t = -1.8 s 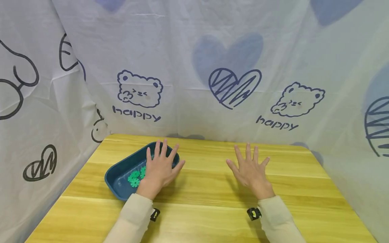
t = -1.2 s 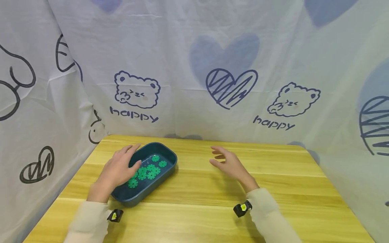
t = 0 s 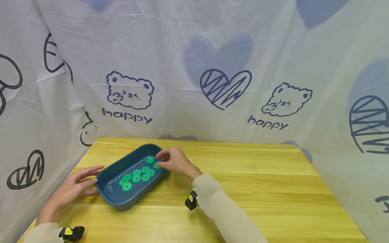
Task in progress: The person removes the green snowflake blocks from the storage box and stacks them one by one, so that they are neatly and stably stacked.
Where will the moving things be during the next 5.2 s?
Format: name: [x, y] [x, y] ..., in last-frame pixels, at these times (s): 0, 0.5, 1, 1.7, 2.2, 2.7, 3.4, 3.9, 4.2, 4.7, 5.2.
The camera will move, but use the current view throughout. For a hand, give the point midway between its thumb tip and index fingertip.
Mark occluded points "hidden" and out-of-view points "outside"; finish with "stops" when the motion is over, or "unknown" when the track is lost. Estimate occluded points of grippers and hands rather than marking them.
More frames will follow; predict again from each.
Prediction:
green snowflake block: [146, 178] [146, 178] [146, 178] [146, 177] [145, 174] [151, 166] [186, 166] [201, 176] [206, 180] [212, 181] [214, 182]
right hand: [157, 160] [149, 167] [146, 174] [146, 175] [145, 170] [152, 161] [185, 162] [199, 172] [203, 175] [210, 176] [211, 177]

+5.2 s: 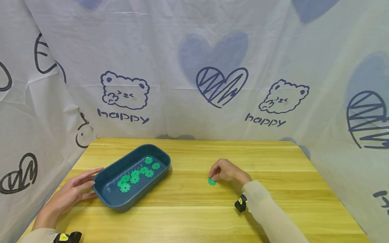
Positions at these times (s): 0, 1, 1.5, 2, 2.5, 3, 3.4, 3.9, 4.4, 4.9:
right hand: [209, 176] [189, 163] [162, 161] [145, 171] [137, 176] [138, 177] [135, 179] [135, 182] [137, 181] [136, 176]

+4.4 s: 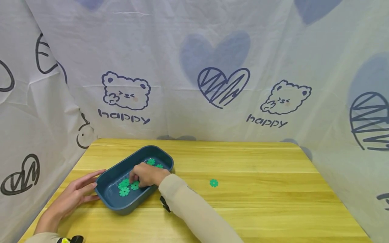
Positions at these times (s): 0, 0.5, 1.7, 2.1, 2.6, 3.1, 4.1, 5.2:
green snowflake block: [135, 186] [135, 180] [176, 166] [197, 169] [207, 176] [212, 181] stops
right hand: [137, 182] [137, 177] [177, 164] [196, 168] [206, 174] [210, 178] stops

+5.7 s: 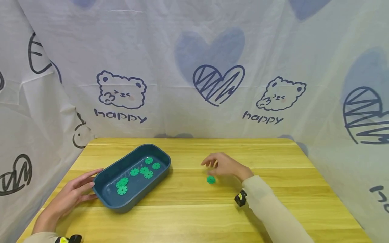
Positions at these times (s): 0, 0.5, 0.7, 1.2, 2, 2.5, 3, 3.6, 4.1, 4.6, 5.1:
green snowflake block: [148, 174] [148, 174] [148, 174] [148, 175] [147, 176] [147, 175] [143, 172] [150, 168] [167, 166] [190, 167] [203, 170]
right hand: [202, 167] [159, 164] [148, 167] [145, 172] [148, 173] [148, 172] [145, 169] [152, 166] [168, 164] [190, 165] [202, 169]

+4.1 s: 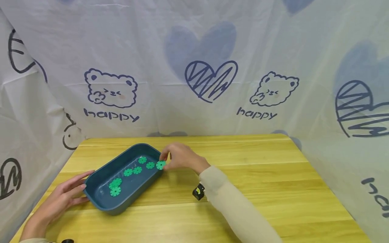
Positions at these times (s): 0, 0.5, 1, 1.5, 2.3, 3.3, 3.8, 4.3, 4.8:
green snowflake block: [160, 165] [184, 165] [198, 168] [205, 173] [206, 176] stops
right hand: [162, 163] [184, 163] [197, 166] [204, 171] [204, 173] stops

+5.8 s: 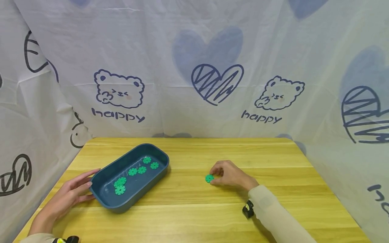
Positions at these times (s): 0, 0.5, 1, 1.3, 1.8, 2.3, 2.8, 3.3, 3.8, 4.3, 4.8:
right hand: [208, 176] [196, 165] [160, 169] [142, 174] [126, 181] [121, 187] [123, 187] [125, 188] stops

